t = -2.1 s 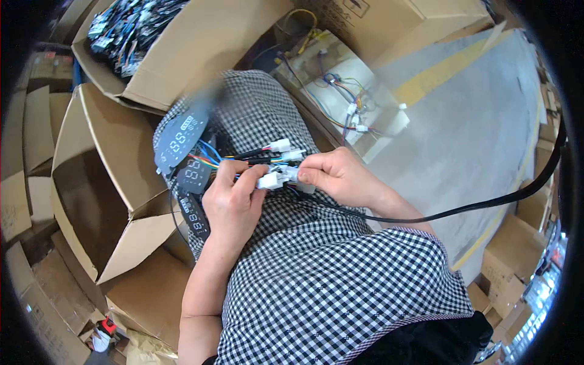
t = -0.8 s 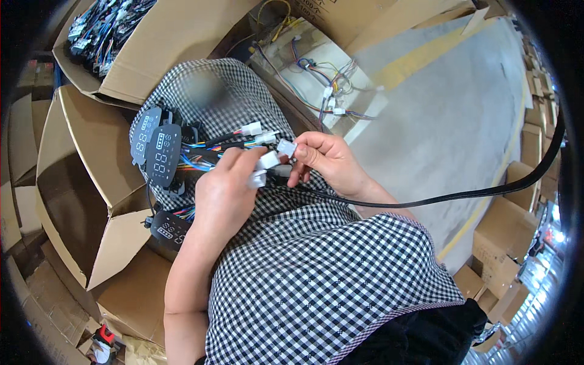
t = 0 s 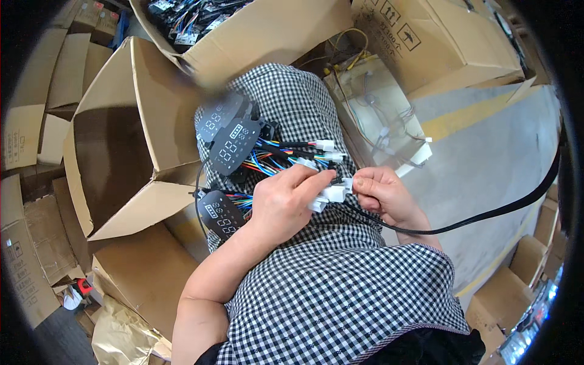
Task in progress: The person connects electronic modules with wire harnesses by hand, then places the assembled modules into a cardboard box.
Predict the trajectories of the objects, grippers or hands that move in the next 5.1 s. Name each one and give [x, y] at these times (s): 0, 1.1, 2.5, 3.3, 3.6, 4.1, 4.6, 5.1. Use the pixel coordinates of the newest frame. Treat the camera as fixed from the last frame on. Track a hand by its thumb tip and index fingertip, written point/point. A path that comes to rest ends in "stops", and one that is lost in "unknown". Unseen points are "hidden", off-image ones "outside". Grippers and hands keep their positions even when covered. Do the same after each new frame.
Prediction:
white test plug with wires: [347, 185] [344, 185] [314, 164] [364, 140] [346, 144] [344, 134] [340, 155] [330, 177]
bunch of black display modules with wires: [237, 160] [241, 166] [228, 144] [75, 178] hidden hidden hidden hidden
pair of black display modules with wires: hidden hidden hidden [238, 141] [238, 141] [241, 127] [249, 127] [235, 146]
left hand: [312, 191]/[329, 174] [309, 196]/[327, 180] [279, 165]/[283, 154] [32, 215]/[29, 213] [139, 160]/[133, 142] [307, 141]/[309, 130] [317, 156]/[317, 148] [317, 180]/[317, 169]
right hand: [352, 179]/[348, 191] [349, 180]/[343, 193] [321, 164]/[319, 172] [371, 143]/[363, 150] [353, 149]/[349, 149] [348, 141]/[343, 141] [340, 171]/[340, 167] [336, 181]/[335, 178]

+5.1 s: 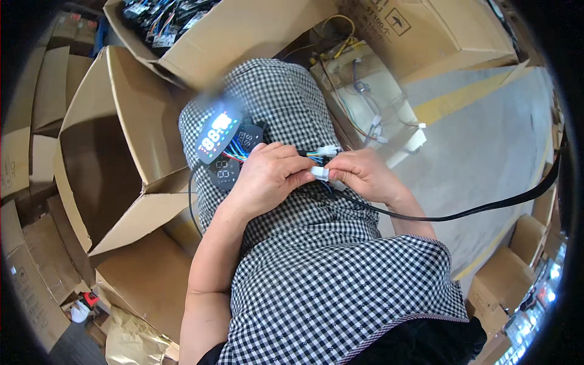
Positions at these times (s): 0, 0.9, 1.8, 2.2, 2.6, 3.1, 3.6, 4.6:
white test plug with wires: [323, 173] [333, 156] [331, 194] [321, 179] [364, 40] [388, 67] [349, 166] [332, 123]
pair of black display modules with wires: [222, 151] [223, 158] [231, 175] [265, 165] [294, 160] [244, 177] [247, 171] [123, 192]
single black display module with wires: [249, 138] [249, 138] [249, 138] [260, 153] [299, 8] hidden hidden outside
left hand: [309, 178]/[308, 166] [300, 161]/[312, 144] [316, 206]/[321, 181] [329, 233]/[342, 218] [319, 219]/[343, 208] [307, 180]/[319, 169] [314, 171]/[310, 164] [63, 251]/[64, 240]
right hand: [329, 178]/[328, 174] [338, 154]/[335, 164] [336, 195]/[331, 194] [328, 174]/[312, 182] [387, 37]/[369, 49] [403, 74]/[398, 76] [359, 172]/[358, 166] [336, 132]/[333, 123]

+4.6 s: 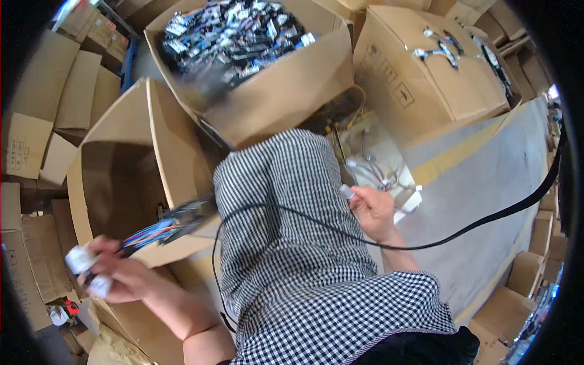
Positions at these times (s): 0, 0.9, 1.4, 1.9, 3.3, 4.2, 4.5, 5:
white test plug with wires: [346, 192] [267, 158] [275, 132] [272, 134] [268, 138] [268, 140] [264, 155] [303, 164]
large bundle of display modules with wires: hidden hidden [167, 38] [165, 26] [176, 44] [174, 34] [151, 28] [137, 87]
left hand: [98, 264]/[99, 254] [190, 13]/[187, 6] [185, 24]/[185, 14] [183, 16]/[175, 10] [185, 41]/[187, 31] [186, 20]/[188, 17] [157, 5]/[144, 9] [125, 67]/[110, 58]
right hand: [349, 198]/[347, 192] [273, 160]/[274, 155] [284, 132]/[286, 133] [279, 133]/[279, 135] [276, 142]/[269, 134] [279, 143]/[277, 140] [275, 159]/[271, 151] [247, 165]/[244, 157]

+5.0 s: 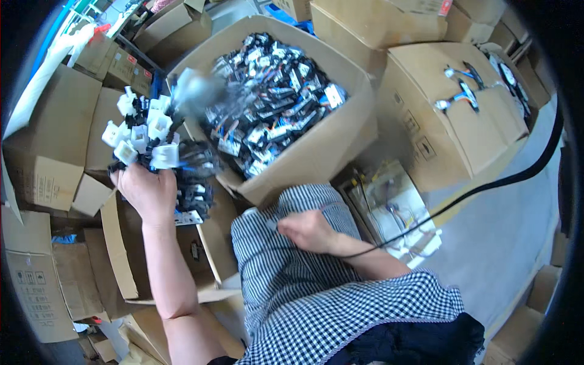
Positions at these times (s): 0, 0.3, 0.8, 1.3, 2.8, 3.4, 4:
white test plug with wires: [330, 230] [348, 232] [375, 236] [353, 267] [345, 284] [332, 276] [320, 287]
large bundle of display modules with wires: [173, 160] [275, 228] [291, 239] [288, 244] [282, 248] stops
left hand: [161, 150]/[144, 141] [294, 242]/[293, 230] [299, 270]/[311, 259] [321, 282]/[325, 276] [311, 313]/[316, 301] [304, 280]/[309, 271] [311, 292]/[308, 284]
right hand: [282, 233]/[279, 227] [345, 233]/[343, 227] [377, 240]/[374, 237] [355, 273]/[355, 268] [348, 287]/[349, 290] [336, 282]/[338, 277] [333, 286]/[328, 284]

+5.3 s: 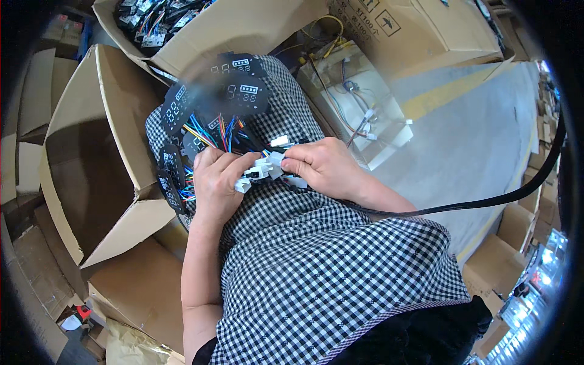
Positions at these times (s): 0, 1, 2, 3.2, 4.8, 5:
white test plug with wires: [276, 160] [283, 155] [256, 159] [302, 152] [303, 146] [318, 144]
large bundle of display modules with wires: [217, 111] [214, 119] [207, 106] [214, 110] [217, 130] [217, 130]
small bunch of display modules with wires: [175, 181] [173, 189] [165, 151] [175, 158] [91, 187] hidden
left hand: [246, 169]/[254, 156] [239, 183]/[242, 178] [222, 174]/[218, 161] [246, 165]/[250, 152] [91, 178]/[79, 167] [139, 174]/[125, 155]
right hand: [285, 166]/[288, 163] [289, 162]/[288, 164] [262, 165]/[266, 171] [308, 165]/[311, 160] [310, 158]/[310, 150] [322, 158]/[323, 146]

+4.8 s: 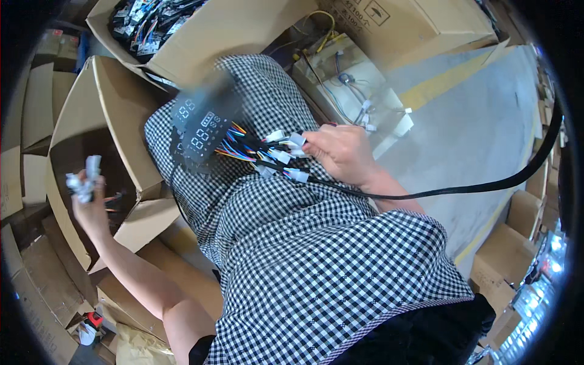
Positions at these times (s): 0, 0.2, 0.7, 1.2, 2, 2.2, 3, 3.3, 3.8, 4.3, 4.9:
white test plug with wires: [297, 140] [313, 137] [325, 150] [308, 169] [295, 165] [281, 163] [282, 162] [305, 144] [294, 149] [282, 162] [300, 148]
large bundle of display modules with wires: [212, 130] [212, 130] [213, 123] [207, 134] [202, 133] [202, 130] [196, 139] [197, 137] stops
left hand: [96, 183]/[84, 173] [141, 176]/[126, 159] [284, 168]/[290, 158] [282, 173]/[288, 157] [253, 176]/[255, 163] [252, 169]/[250, 153] [257, 165]/[257, 153] [245, 162]/[245, 151] [259, 157]/[263, 147] [256, 157]/[259, 146] [259, 161]/[256, 150]
right hand: [306, 150]/[305, 143] [318, 150]/[319, 138] [328, 162]/[331, 151] [319, 174]/[322, 169] [303, 174]/[303, 163] [290, 172]/[291, 163] [287, 162]/[283, 172] [308, 146]/[306, 156] [298, 151]/[293, 160] [287, 161]/[286, 174] [302, 152]/[297, 160]

